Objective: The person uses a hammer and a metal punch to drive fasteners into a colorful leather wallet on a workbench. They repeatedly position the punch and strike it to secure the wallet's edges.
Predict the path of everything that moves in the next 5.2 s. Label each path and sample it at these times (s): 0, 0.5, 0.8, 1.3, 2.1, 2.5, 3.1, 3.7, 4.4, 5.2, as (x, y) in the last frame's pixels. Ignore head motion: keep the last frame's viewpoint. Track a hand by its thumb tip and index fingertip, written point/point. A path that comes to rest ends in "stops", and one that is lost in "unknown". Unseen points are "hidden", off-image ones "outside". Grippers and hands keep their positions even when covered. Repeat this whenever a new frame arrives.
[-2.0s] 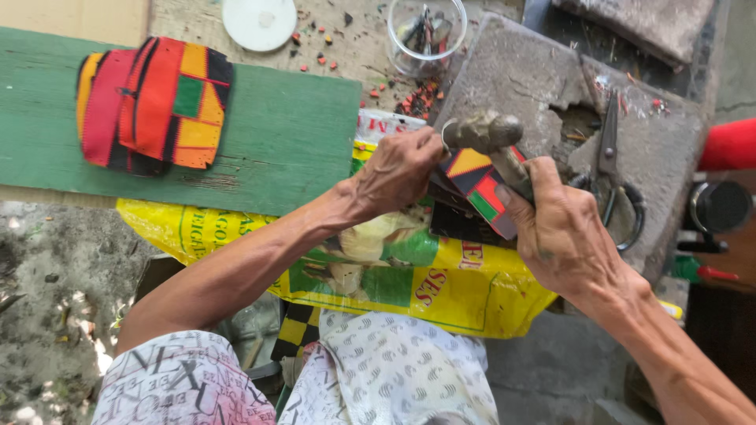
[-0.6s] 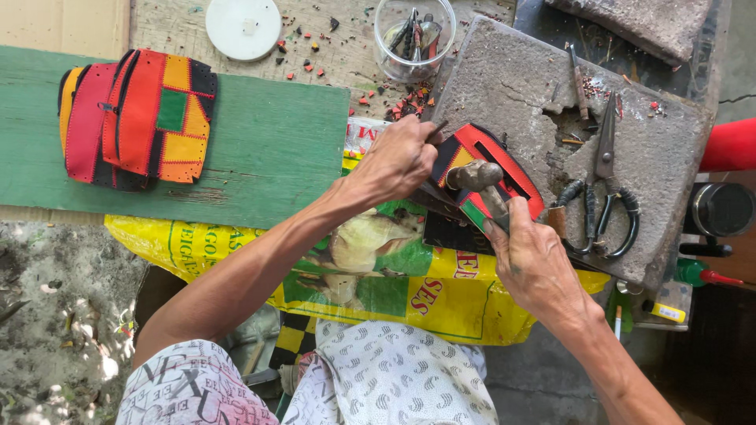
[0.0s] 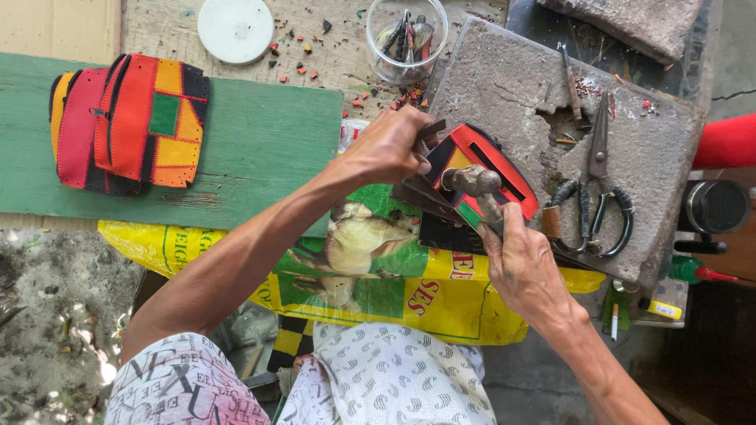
ball-peen hammer: (488, 205) (485, 208) (485, 210) (486, 156) (483, 153) (482, 152) (558, 153) (487, 172) (484, 155) (492, 156)
colorful patchwork leather wallet panel: (481, 178) (481, 178) (481, 178) (460, 180) (458, 180) (457, 180) (467, 189) (467, 189) (462, 177) (458, 184)
flat steel chisel blade: (430, 130) (427, 145) (379, 117) (367, 123) (406, 139) (412, 142) (436, 151) (428, 162) (444, 141) (421, 124)
left hand: (426, 169)/(431, 152) (407, 162)/(418, 145) (391, 115)/(390, 113) (377, 100)/(392, 119) (417, 153)/(411, 144) (422, 155)/(416, 144) (433, 167)/(420, 163) (424, 174)/(420, 165) (424, 163)/(427, 148) (421, 144)/(425, 133)
right hand: (483, 229)/(501, 222) (480, 231)/(498, 223) (482, 233)/(500, 227) (454, 214)/(493, 186) (470, 181)/(490, 172) (468, 180)/(490, 168) (533, 188)/(545, 190) (494, 200)/(513, 185) (454, 202)/(484, 172) (468, 189)/(484, 187)

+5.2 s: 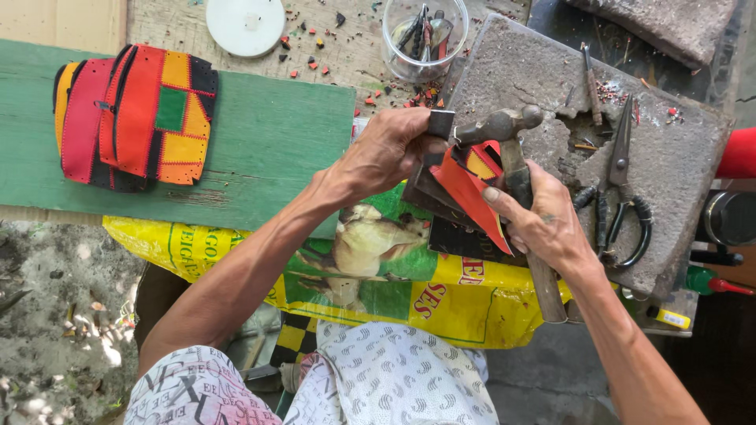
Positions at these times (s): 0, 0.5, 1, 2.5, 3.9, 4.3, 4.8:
ball-peen hammer: (512, 159) (511, 157) (548, 154) (557, 142) (506, 174) (506, 175) (522, 170)
colorful patchwork leather wallet panel: (476, 188) (476, 187) (495, 201) (479, 134) (487, 135) stops
flat steel chisel blade: (439, 125) (456, 144) (455, 152) (455, 102) (441, 131) (444, 133) (455, 155)
left hand: (439, 145)/(444, 134) (447, 159)/(441, 144) (451, 164)/(444, 148) (474, 95)/(473, 100) (445, 151)/(452, 139) (450, 151)/(447, 143) (435, 176)/(448, 161)
right hand: (486, 193)/(501, 191) (485, 193)/(498, 188) (547, 198)/(564, 182) (542, 154)/(531, 155) (503, 202)/(528, 199) (504, 204)/(526, 199) (525, 195)/(541, 195)

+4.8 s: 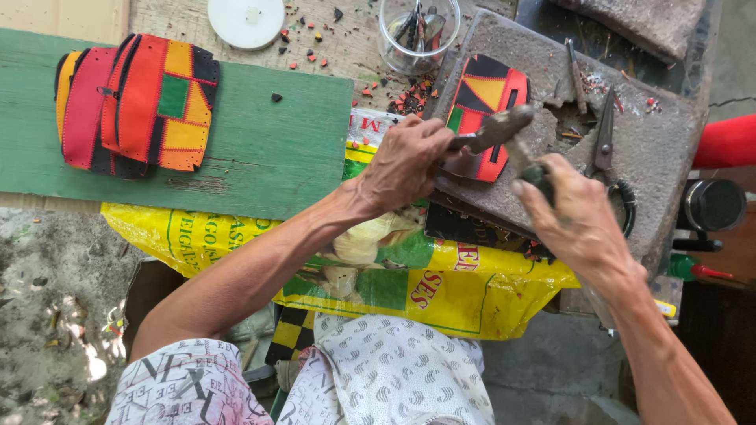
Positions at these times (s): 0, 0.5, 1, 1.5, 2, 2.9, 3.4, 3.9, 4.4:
ball-peen hammer: (520, 157) (622, 137) (628, 133) (507, 183) (509, 167) (513, 170) (593, 136) (628, 110) (547, 135)
colorful patchwork leather wallet panel: (486, 118) (486, 118) (486, 118) (486, 118) (502, 130) stops
flat steel chisel blade: (455, 144) (462, 146) (462, 142) (470, 155) (474, 83) (445, 106) (466, 123) stops
left hand: (435, 165)/(448, 150) (440, 167)/(451, 151) (448, 164)/(445, 156) (446, 162)/(456, 152) (476, 102)/(474, 95) (450, 127)/(446, 118) (453, 144)/(446, 140) (455, 144)/(450, 139) (449, 153)/(450, 140)
right hand: (522, 180)/(538, 180) (582, 184)/(606, 171) (575, 163)/(607, 153) (510, 199)/(531, 190) (515, 199)/(534, 188) (515, 198)/(535, 186) (555, 172)/(578, 166) (575, 163)/(591, 164) (559, 156)/(586, 145)

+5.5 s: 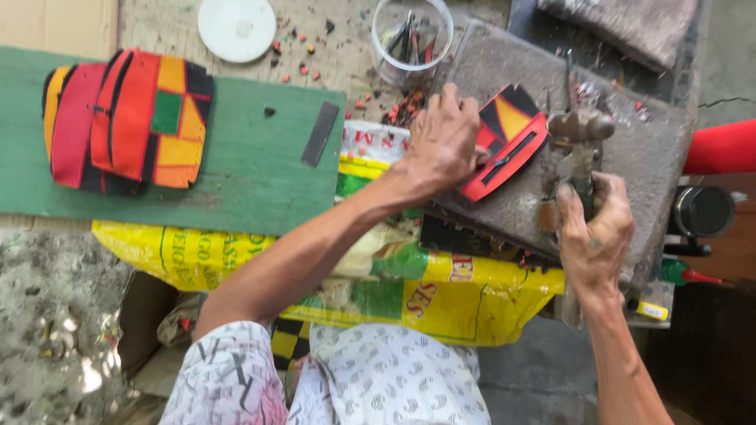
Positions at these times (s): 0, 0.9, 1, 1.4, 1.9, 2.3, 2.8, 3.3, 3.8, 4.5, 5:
ball-peen hammer: (579, 165) (451, 192) (430, 184) (365, 152) (337, 173) (342, 171) (340, 164) (341, 165) (343, 169) stops
colorful patchwork leather wallet panel: (499, 142) (482, 143) stops
slim brownish metal punch: (571, 81) (571, 81) (571, 81) (571, 81) (505, 44) (409, 34) hidden hidden hidden hidden hidden
clear plastic tool cup: (411, 39) (411, 39) (411, 39) (411, 39) (411, 39) (411, 39) (411, 39) (416, 40) (411, 55) (406, 61) (411, 56)
left hand: (481, 154)/(466, 119) (483, 203)/(479, 191) (463, 180)/(459, 182) (393, 164)/(378, 152) (354, 184)/(342, 178) (358, 182)/(347, 175) (355, 176)/(348, 167) (354, 176)/(348, 168) (359, 177)/(346, 171) (357, 179)/(345, 170) (355, 181)/(341, 175)
right hand: (566, 192)/(580, 187) (454, 229)/(466, 203) (449, 221)/(454, 198) (571, 131)/(585, 112) (529, 75)/(524, 63) (434, 50)/(435, 51) (424, 51)/(405, 57) (417, 63)/(405, 65) (407, 65)/(412, 64) (421, 76)/(409, 74) (423, 83)/(416, 64)

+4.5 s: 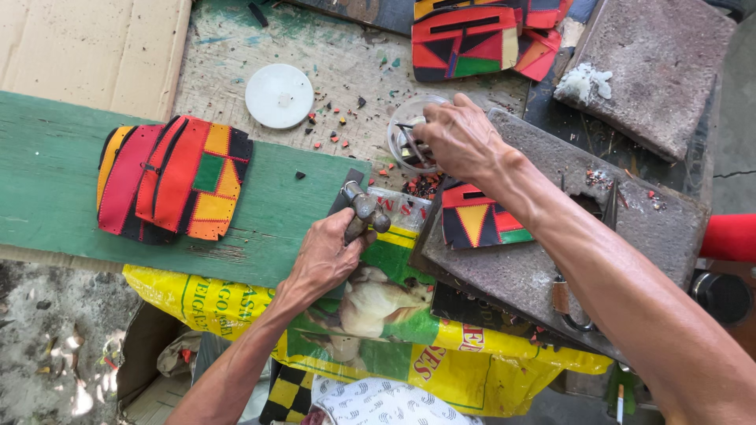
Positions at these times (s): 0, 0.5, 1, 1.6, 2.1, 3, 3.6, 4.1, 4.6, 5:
ball-peen hammer: (358, 224) (357, 229) (357, 228) (358, 226) (423, 191) (429, 187) (432, 188) (414, 174) (388, 179) (389, 192)
black hole punch: hidden hidden (428, 139) (439, 114) (569, 236) (527, 233) (520, 231) (486, 209) (482, 201) (481, 204)
left hand: (371, 236)/(360, 227) (368, 237)/(355, 230) (370, 237)/(355, 229) (372, 235)/(359, 226) (430, 199)/(424, 195) (447, 211)/(433, 197) (446, 209)/(435, 196) (433, 193)/(434, 173) (399, 202)/(390, 197) (397, 218)/(380, 211)
right hand: (436, 142)/(425, 139) (438, 149)/(432, 132) (446, 138)/(439, 129) (463, 108)/(457, 108) (542, 249)/(546, 240) (509, 237)/(519, 224) (512, 231)/(515, 222) (475, 209)/(476, 208) (468, 202)/(472, 205) (466, 202)/(471, 205)

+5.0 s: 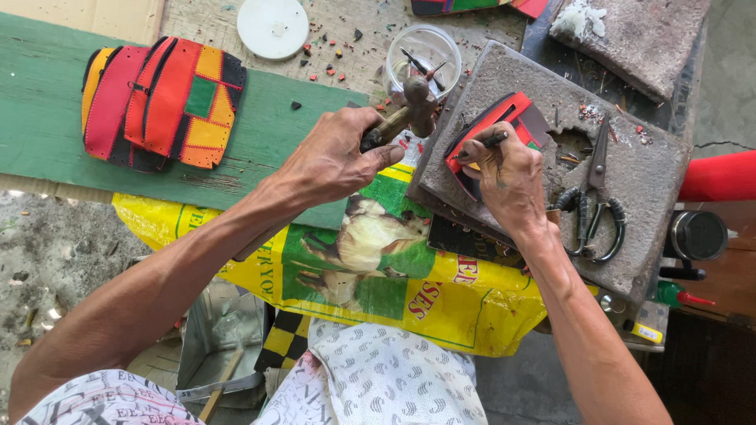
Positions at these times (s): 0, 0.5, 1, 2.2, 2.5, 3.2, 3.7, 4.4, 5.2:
ball-peen hammer: (392, 124) (423, 113) (473, 118) (453, 98) (451, 97) (487, 110) (474, 127) (438, 123) (441, 119)
black hole punch: (484, 144) (481, 143) (477, 143) (489, 135) (487, 144) (479, 147) (474, 147) (483, 153) (496, 154)
left hand: (400, 152)/(381, 147) (430, 135)/(418, 130) (470, 130)/(442, 127) (445, 123)/(414, 116) (441, 122)/(413, 114) (467, 142)/(436, 136) (463, 148)/(435, 137) (425, 149)/(401, 147) (430, 140)/(406, 145)
right hand: (470, 142)/(474, 146) (455, 143)/(472, 146) (465, 143)/(470, 144) (467, 137)/(477, 146) (474, 142)/(478, 149) (459, 148)/(470, 145) (462, 148)/(468, 142) (466, 147)/(480, 152) (484, 156)/(486, 160)

